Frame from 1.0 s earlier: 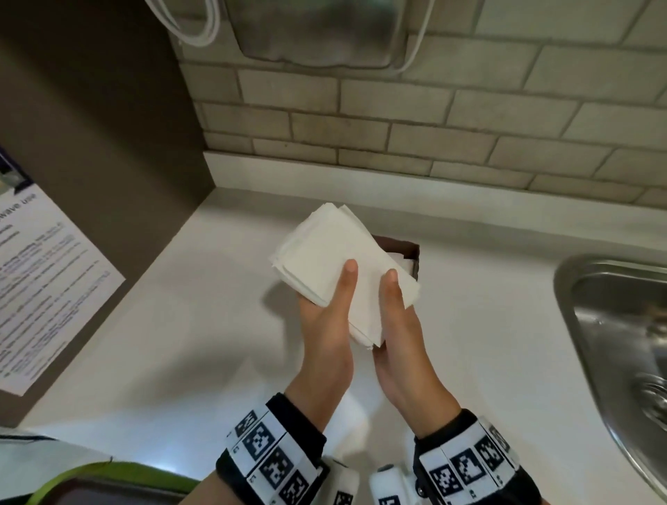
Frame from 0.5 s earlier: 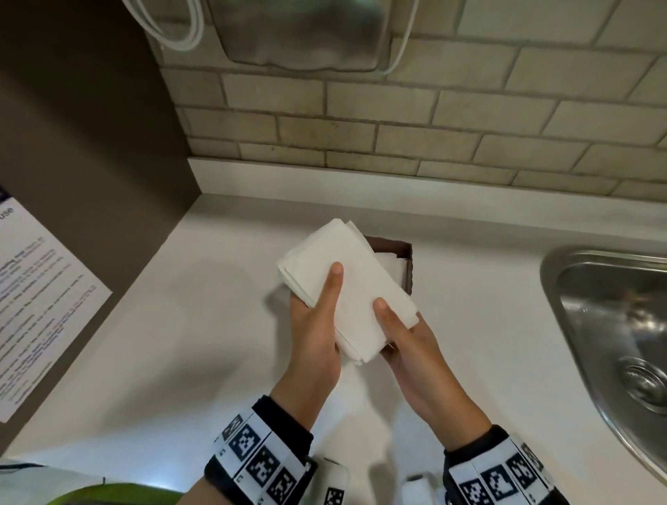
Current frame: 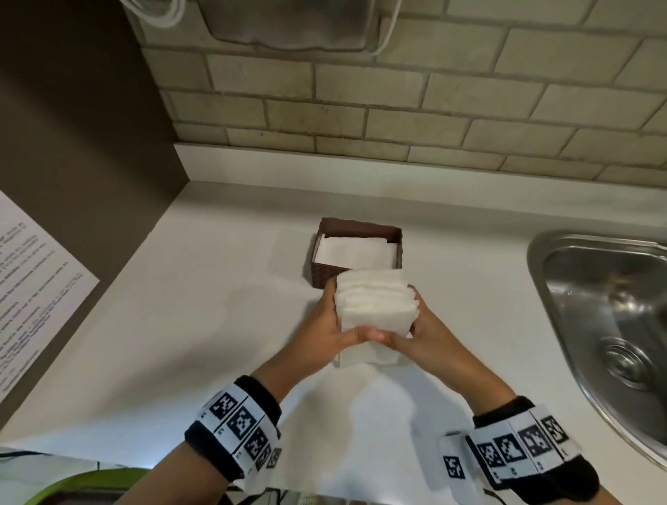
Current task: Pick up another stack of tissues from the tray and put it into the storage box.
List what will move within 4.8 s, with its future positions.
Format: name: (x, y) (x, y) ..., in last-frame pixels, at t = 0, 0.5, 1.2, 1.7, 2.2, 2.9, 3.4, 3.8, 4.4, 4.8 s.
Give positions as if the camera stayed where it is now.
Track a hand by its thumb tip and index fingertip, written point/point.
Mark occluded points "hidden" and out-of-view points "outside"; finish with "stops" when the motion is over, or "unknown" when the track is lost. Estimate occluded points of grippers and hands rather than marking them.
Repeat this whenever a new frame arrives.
stack of white tissues: (374, 314) (371, 323) (363, 323) (355, 308) (361, 291) (368, 292) (362, 307) (362, 250) (357, 239) (357, 245)
left hand: (386, 330)/(358, 277) (378, 310)/(363, 285) (374, 341)/(353, 296) (338, 259)/(328, 250) (333, 256)/(323, 245) (316, 259)/(338, 252) (337, 270)/(326, 246) (330, 240)/(340, 231) (330, 236)/(335, 219) (333, 246)/(335, 233)
right hand: (368, 333)/(380, 287) (364, 322)/(378, 285) (355, 350)/(365, 307) (360, 314)/(362, 282) (393, 277)/(400, 264) (397, 279)/(410, 244) (390, 293)/(408, 255) (393, 251)/(390, 227) (378, 242)/(377, 225) (382, 250)/(376, 229)

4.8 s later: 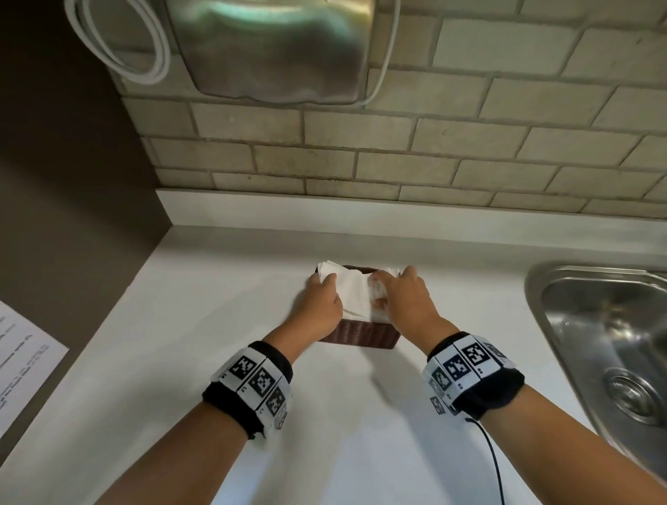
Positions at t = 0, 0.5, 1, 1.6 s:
left hand: (331, 297)/(331, 281) (353, 297)/(346, 282) (354, 301)/(349, 285) (343, 321)/(336, 292)
right hand: (383, 299)/(374, 275) (361, 312)/(369, 304) (357, 321)/(373, 296) (378, 328)/(382, 292)

